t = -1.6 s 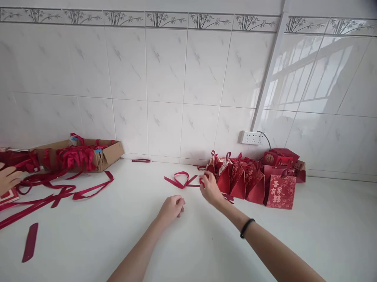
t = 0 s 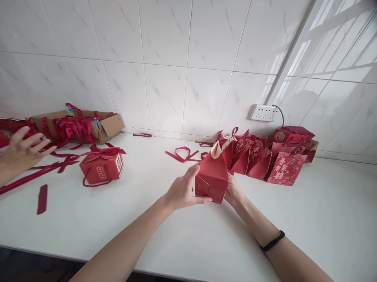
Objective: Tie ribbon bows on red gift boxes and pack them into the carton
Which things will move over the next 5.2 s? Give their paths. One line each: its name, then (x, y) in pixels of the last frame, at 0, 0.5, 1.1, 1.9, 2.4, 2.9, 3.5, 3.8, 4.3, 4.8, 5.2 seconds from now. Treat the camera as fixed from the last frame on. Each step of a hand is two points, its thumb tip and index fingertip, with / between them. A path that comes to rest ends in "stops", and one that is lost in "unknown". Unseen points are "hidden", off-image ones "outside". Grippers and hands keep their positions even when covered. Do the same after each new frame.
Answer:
red gift box with cartoon couple: (212, 177) (210, 170) (208, 175) (211, 181) (192, 189) (181, 191) (205, 164) (205, 180) (211, 183) (212, 183) (203, 179)
left hand: (210, 199)/(202, 164) (203, 183)/(194, 172) (197, 169)/(201, 168) (203, 179)/(199, 169) (194, 168)/(204, 179) (179, 165)/(204, 209) (191, 164)/(197, 162) (192, 161)/(206, 172) (187, 159)/(203, 171) (187, 160)/(203, 170) (185, 157)/(190, 163)
right hand: (217, 170)/(214, 170) (224, 163)/(220, 161) (227, 168)/(213, 167) (230, 163)/(228, 161) (223, 165)/(217, 163) (213, 177)/(215, 179) (225, 164)/(213, 165) (218, 169)/(214, 177) (216, 171)/(207, 168) (216, 170)/(207, 166) (214, 172)/(206, 170)

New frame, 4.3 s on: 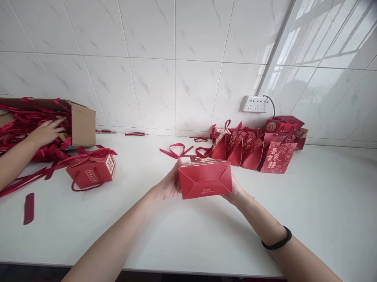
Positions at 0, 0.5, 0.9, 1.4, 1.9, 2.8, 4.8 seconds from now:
red gift box with cartoon couple: (205, 178) (206, 178) (197, 175) (203, 176) (203, 175) (204, 175) (200, 198)
left hand: (180, 156)/(197, 167) (179, 156)/(197, 165) (178, 154)/(183, 159) (193, 169)/(195, 151) (192, 168)/(197, 160) (191, 170)/(196, 162) unknown
right hand: (209, 166)/(200, 163) (209, 164)/(200, 161) (207, 166)/(200, 165) (208, 164)/(199, 162) (210, 165)/(205, 158) (211, 165)/(205, 158) (207, 177)/(202, 183)

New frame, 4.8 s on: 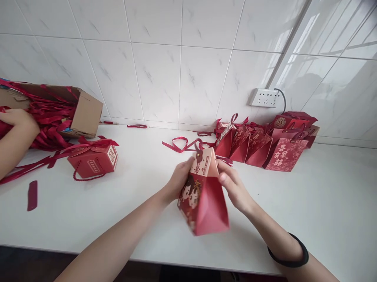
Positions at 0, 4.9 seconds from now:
red double-happiness gift box with cord handle: (94, 160) (203, 159)
red satin ribbon: (93, 146) (204, 157)
right hand: (213, 172)/(207, 177) (220, 156)/(216, 152)

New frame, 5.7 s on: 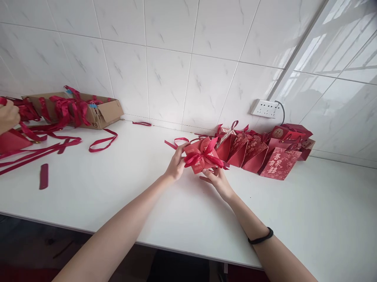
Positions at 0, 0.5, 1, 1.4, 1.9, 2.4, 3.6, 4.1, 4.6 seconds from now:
red double-happiness gift box with cord handle: (201, 157) (202, 157) (205, 163) (163, 137) (125, 142) (203, 170) hidden (203, 167) (204, 164)
red satin ribbon: (202, 157) (202, 157) (205, 162) (166, 136) (121, 138) (199, 166) hidden (205, 165) (208, 163)
left hand: (189, 155)/(191, 144) (189, 155)/(191, 144) (202, 180)/(198, 148) (173, 146)/(147, 137) (141, 139)/(112, 145) (196, 176)/(202, 153) unknown
right hand: (203, 167)/(209, 153) (202, 168)/(205, 156) (219, 158)/(212, 153) (218, 160)/(210, 158) (202, 173)/(199, 174) (225, 157)/(219, 152) (210, 167)/(205, 175) (218, 160)/(217, 164) (220, 158)/(217, 160)

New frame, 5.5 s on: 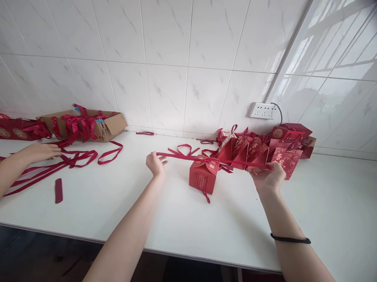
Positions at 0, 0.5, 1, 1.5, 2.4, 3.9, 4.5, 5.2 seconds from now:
red double-happiness gift box with cord handle: (203, 175) (203, 175) (203, 175) (196, 180) (202, 181) (203, 183) stops
red satin ribbon: (208, 161) (209, 163) (204, 169) (205, 173) (210, 169) (211, 167) (200, 162) (199, 162)
left hand: (157, 153)/(157, 153) (198, 162)/(193, 167) (188, 153)/(188, 153) (191, 157)/(183, 170) (193, 172)/(186, 173) (194, 169)/(185, 174) (195, 162)/(191, 169) (200, 155)/(199, 155)
right hand: (266, 162)/(269, 169) (221, 164)/(222, 165) (221, 178)/(226, 185) (213, 179)/(209, 199) (220, 170)/(221, 181) (221, 165)/(221, 173) (203, 161)/(197, 162) (202, 166)/(200, 167)

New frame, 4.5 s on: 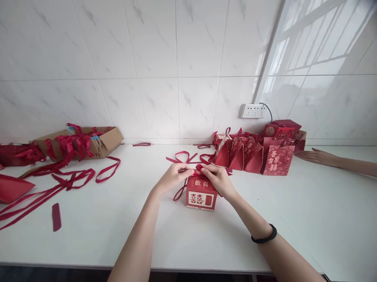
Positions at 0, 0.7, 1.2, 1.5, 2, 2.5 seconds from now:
left hand: (194, 171)/(190, 178) (198, 163)/(197, 162) (201, 164)/(198, 166) (199, 167)/(196, 167) (198, 174)/(200, 175) (203, 172)/(203, 177)
right hand: (201, 168)/(196, 170) (201, 173)/(199, 175) (201, 174)/(199, 176) (199, 173)/(201, 174) (201, 170)/(208, 173) (204, 170)/(205, 172)

